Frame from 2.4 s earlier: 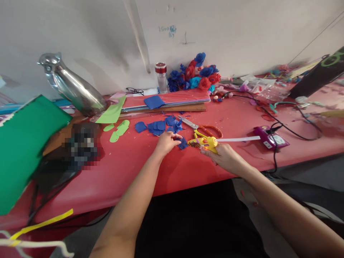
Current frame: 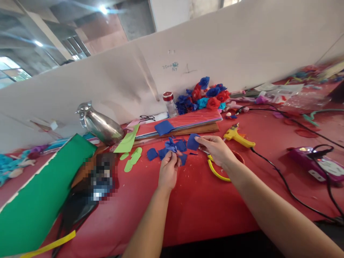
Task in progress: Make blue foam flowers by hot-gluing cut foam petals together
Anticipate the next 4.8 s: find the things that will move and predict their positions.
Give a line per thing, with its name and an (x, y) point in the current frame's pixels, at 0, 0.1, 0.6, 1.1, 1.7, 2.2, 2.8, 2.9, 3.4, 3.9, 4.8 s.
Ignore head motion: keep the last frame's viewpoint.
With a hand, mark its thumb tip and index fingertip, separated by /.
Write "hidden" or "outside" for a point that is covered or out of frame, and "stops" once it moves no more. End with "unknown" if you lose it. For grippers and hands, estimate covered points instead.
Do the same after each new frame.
blue foam flower: (171, 147) (172, 148) (175, 150) (177, 147) (177, 147) (177, 147) (177, 146) (176, 146) (179, 146) (183, 147) (183, 147)
blue foam petal: (193, 142) (193, 142) (192, 142) (188, 145) (188, 144) (188, 145) (186, 146) (185, 146) (183, 146) (189, 149) (189, 150)
left hand: (177, 151)/(179, 156) (180, 153)/(180, 159) (183, 155)/(183, 162) (183, 153)/(184, 159) (182, 151)/(183, 157) (182, 150)/(182, 156) (183, 152)/(184, 152) (183, 152)/(183, 152) (184, 153)/(184, 156) (186, 153)/(189, 155) (187, 156)/(189, 154)
right hand: (194, 137)/(193, 145) (194, 137)/(194, 144) (193, 138)/(194, 144) (191, 141)/(190, 148) (190, 142)/(190, 149) (190, 143)/(190, 148) (187, 146)/(188, 151) (187, 146)/(187, 151) (182, 154)/(183, 151) (183, 152)/(184, 154) (184, 154)/(181, 154)

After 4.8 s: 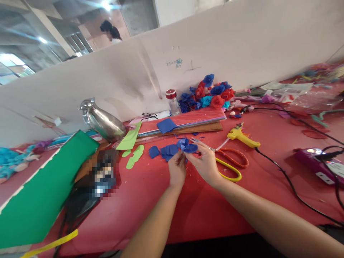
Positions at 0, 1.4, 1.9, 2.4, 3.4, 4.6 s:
left hand: (189, 154)/(191, 152) (186, 152)/(183, 150) (183, 151)/(181, 151) (182, 152)/(181, 151) (183, 153)/(181, 152) (187, 153)/(188, 151)
right hand: (187, 152)/(183, 153) (187, 151)/(187, 152) (187, 154)/(185, 156) (187, 154)/(186, 157) (194, 143)/(188, 143) (189, 147)/(188, 151)

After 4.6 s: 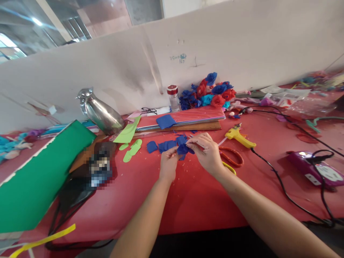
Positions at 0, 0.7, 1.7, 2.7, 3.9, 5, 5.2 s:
blue foam flower: (183, 147) (183, 147) (189, 156) (194, 163) (189, 160) (180, 146) (179, 143)
left hand: (185, 149)/(186, 148) (190, 152)/(189, 152) (187, 157)/(192, 157) (193, 163)/(194, 166) (187, 162)/(187, 159) (180, 147)/(179, 145) (179, 147)/(178, 144)
right hand: (188, 143)/(186, 147) (188, 142)/(187, 146) (192, 149)/(190, 150) (196, 157)/(193, 156) (193, 153)/(189, 148) (185, 149)/(184, 147) (183, 151)/(183, 149)

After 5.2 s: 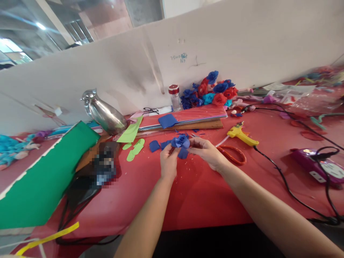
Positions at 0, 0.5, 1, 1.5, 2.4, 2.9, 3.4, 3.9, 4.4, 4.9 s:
blue foam flower: (182, 142) (183, 140) (184, 145) (184, 140) (183, 141) (182, 144) (184, 146) (182, 144) (166, 139) (168, 140)
left hand: (181, 145)/(181, 143) (185, 147)/(184, 145) (187, 148)/(186, 149) (184, 146)/(184, 151) (186, 149)/(183, 150) (180, 148)/(183, 150) (184, 149)/(186, 151) (185, 149)/(184, 149) (173, 141)/(171, 146) (176, 143)/(173, 145)
right hand: (186, 150)/(185, 147) (182, 152)/(182, 152) (185, 153)/(185, 155) (182, 152)/(183, 157) (181, 156)/(185, 161) (182, 151)/(181, 151) (184, 152)/(185, 153) (184, 153)/(186, 153) (199, 134)/(198, 134) (187, 151)/(185, 152)

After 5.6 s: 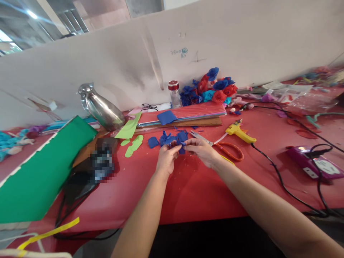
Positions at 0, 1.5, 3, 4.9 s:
yellow hot glue gun: (238, 130) hidden (213, 157) (241, 130)
blue foam flower: (167, 140) (174, 142) (175, 143) (180, 140)
blue foam petal: (182, 147) (188, 159) (189, 158) (191, 154)
left hand: (183, 145)/(177, 144) (188, 153)/(184, 152) (188, 155)/(185, 154) (187, 152)/(186, 151)

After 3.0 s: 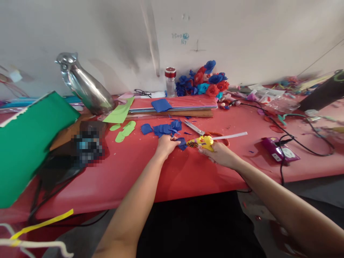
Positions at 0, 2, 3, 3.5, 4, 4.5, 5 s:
yellow hot glue gun: (206, 143) (229, 122) stops
blue foam flower: (169, 130) (174, 128) (172, 126) (174, 124) (176, 123) (176, 123) (178, 128)
blue foam petal: (182, 144) (183, 141) (185, 138) (189, 127) (187, 126) (190, 122) (190, 121)
left hand: (180, 142)/(178, 142) (180, 139)/(179, 139) (176, 134)/(177, 133) (172, 130)/(174, 132) (174, 129)/(173, 129) (176, 128)/(175, 127) (177, 131)/(178, 131)
right hand: (198, 149)/(200, 152) (199, 128)/(196, 123) (185, 133)/(183, 135) (189, 122)/(188, 124) (188, 121)/(188, 124) (192, 117)/(191, 119) (192, 117)/(193, 119)

